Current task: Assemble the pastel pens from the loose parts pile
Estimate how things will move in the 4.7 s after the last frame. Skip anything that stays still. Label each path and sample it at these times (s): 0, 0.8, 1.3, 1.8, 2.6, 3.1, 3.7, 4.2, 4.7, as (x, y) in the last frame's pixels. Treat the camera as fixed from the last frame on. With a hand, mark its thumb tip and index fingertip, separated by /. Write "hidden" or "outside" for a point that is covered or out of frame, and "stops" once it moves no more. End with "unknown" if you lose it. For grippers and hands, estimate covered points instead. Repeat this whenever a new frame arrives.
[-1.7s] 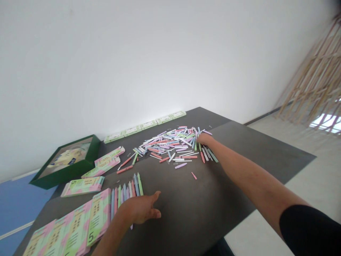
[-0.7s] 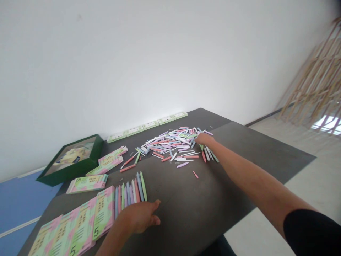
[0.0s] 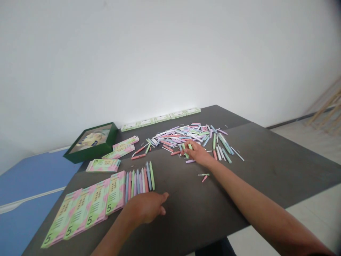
green pen upper barrel: (185, 151) (176, 176) (171, 175) (167, 179) (162, 180) (163, 180) (165, 181) (164, 183) (164, 185)
green pen lower barrel: (190, 147) (185, 171) (170, 170) (183, 164) (203, 172) (207, 162) (175, 174) stops
small green pen clicker: (204, 175) (204, 175) (204, 175) hidden hidden (202, 165) (169, 177) (170, 180) (170, 182)
left hand: (162, 213)/(168, 195) (165, 192)/(165, 167) unknown
right hand: (186, 151)/(186, 150) (183, 178)/(179, 173) (167, 180)/(168, 177) (178, 173)/(174, 167) (205, 174)/(205, 175) (204, 166)/(203, 166) (170, 178)/(169, 178) (171, 185)/(168, 181) (172, 181)/(169, 180)

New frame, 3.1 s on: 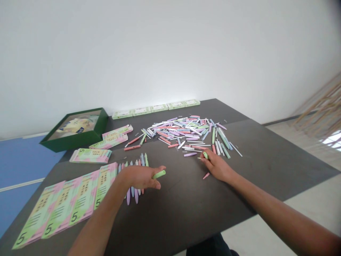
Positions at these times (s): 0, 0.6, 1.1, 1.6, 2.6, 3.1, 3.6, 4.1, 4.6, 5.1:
green pen upper barrel: (159, 174) (161, 174) (160, 177) (161, 179) (157, 177) (155, 175) (152, 177) (154, 178) (155, 180) (156, 181)
green pen lower barrel: (206, 156) (174, 168) (177, 169) (176, 166) (169, 171) (164, 173) hidden hidden hidden hidden
small green pen clicker: (200, 159) (168, 171) (169, 175) (168, 176) hidden hidden hidden hidden hidden hidden
left hand: (159, 188)/(164, 168) (158, 189)/(162, 179) (159, 193)/(161, 187) (161, 194)/(160, 187) (159, 189)/(158, 187) (157, 189)/(158, 189) (158, 188)/(163, 166) (158, 191)/(164, 169) (156, 193)/(164, 172) (156, 193)/(164, 175)
right hand: (203, 160)/(202, 161) (169, 173)/(167, 173) (170, 180)/(166, 176) (171, 177)/(168, 175) (162, 176)/(160, 174) (155, 184)/(156, 170) (194, 151)/(195, 150) (196, 149)/(194, 148) (200, 148)/(195, 143) (182, 140)/(181, 138)

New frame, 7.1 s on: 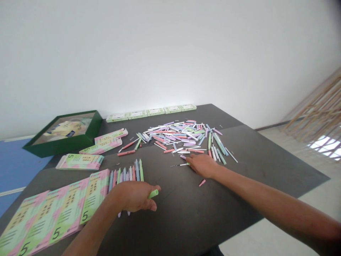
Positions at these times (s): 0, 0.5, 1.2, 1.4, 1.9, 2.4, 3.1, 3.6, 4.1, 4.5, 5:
green pen upper barrel: (153, 193) (153, 193) (154, 194) (154, 194) (154, 195) (154, 195) (154, 196) (150, 193) (148, 188) (146, 184) (144, 184)
green pen lower barrel: hidden hidden hidden hidden hidden hidden (176, 151) (176, 150) (171, 164) (160, 179) (161, 187)
white pen refill: (183, 165) (183, 165) (183, 165) (183, 165) (183, 165) (169, 165) (166, 149) (173, 152) hidden (123, 200) (130, 195)
right hand: (190, 165)/(188, 162) (188, 163)/(185, 159) (185, 160)/(181, 157) (185, 161)/(182, 159) (183, 164)/(183, 163) (180, 165)/(178, 165) (174, 154)/(173, 155) (174, 155)/(175, 157) (164, 169)/(163, 171) (152, 183)/(151, 183) (160, 189)/(157, 186)

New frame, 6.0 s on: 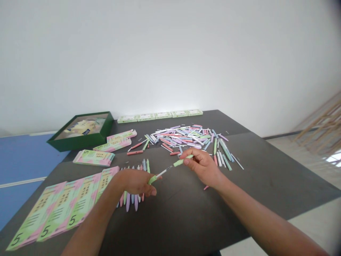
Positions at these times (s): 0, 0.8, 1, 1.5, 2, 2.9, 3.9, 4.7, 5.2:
green pen upper barrel: (152, 180) (153, 180) (154, 180) (154, 181) (157, 182) (157, 184) (158, 185) stops
green pen lower barrel: (182, 161) (181, 161) (180, 163) (179, 166) (169, 175) (170, 177) (171, 178) (168, 181) (170, 182)
left hand: (154, 193)/(160, 186) (153, 195)/(154, 194) (154, 195)/(154, 194) (155, 195)/(155, 195) (155, 198)/(154, 198) (155, 199)/(155, 200) (156, 201)/(155, 203) stops
right hand: (184, 161)/(182, 160) (183, 161)/(181, 160) (182, 162)/(180, 162) (182, 166)/(178, 165) (171, 179)/(168, 176) (169, 183)/(168, 177) (169, 185)/(170, 178) (168, 185)/(175, 183) (174, 185)/(173, 183)

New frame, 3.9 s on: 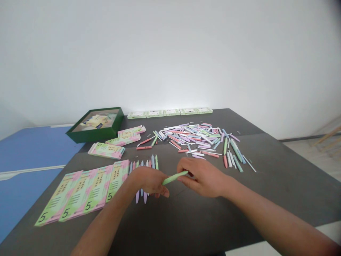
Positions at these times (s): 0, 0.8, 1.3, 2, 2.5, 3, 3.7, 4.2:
green pen upper barrel: (167, 181) (167, 182) (168, 183) (159, 185) (167, 176) (187, 151) (205, 153) (202, 151)
green pen lower barrel: (180, 175) (177, 178) (179, 179) (171, 182) (173, 179) (189, 170) (195, 170) (195, 170)
left hand: (164, 196)/(164, 198) (163, 196)/(164, 199) (164, 197)/(165, 198) (167, 185)/(170, 172) (172, 182)/(172, 162) (167, 182)/(168, 163) (169, 190)/(171, 174) (167, 188)/(169, 175)
right hand: (179, 181)/(180, 174) (178, 181)/(184, 180) (184, 182)/(182, 179) (178, 185)/(176, 182) (173, 183)/(171, 184) (188, 154)/(183, 151) (210, 142)/(206, 155) (204, 144)/(201, 153)

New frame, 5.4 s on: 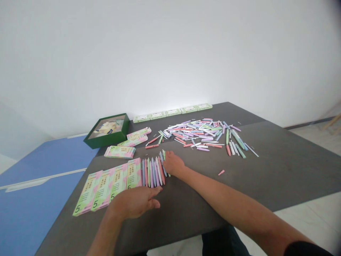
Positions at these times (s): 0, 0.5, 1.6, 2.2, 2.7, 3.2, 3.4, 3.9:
white pen barrel: hidden hidden hidden hidden hidden hidden (211, 134) (224, 127)
left hand: (157, 204)/(160, 193) (154, 213)/(159, 199) (156, 216)/(161, 203) (159, 214)/(164, 202) (164, 208)/(168, 196) (170, 197)/(174, 188) (173, 193)/(177, 184) (176, 187)/(179, 179)
right hand: (164, 161)/(166, 157) (158, 175)/(160, 160) (154, 190)/(153, 170) (202, 140)/(200, 141) (197, 147)/(196, 145) (206, 142)/(203, 142) (211, 137)/(208, 136) (222, 130)/(219, 130)

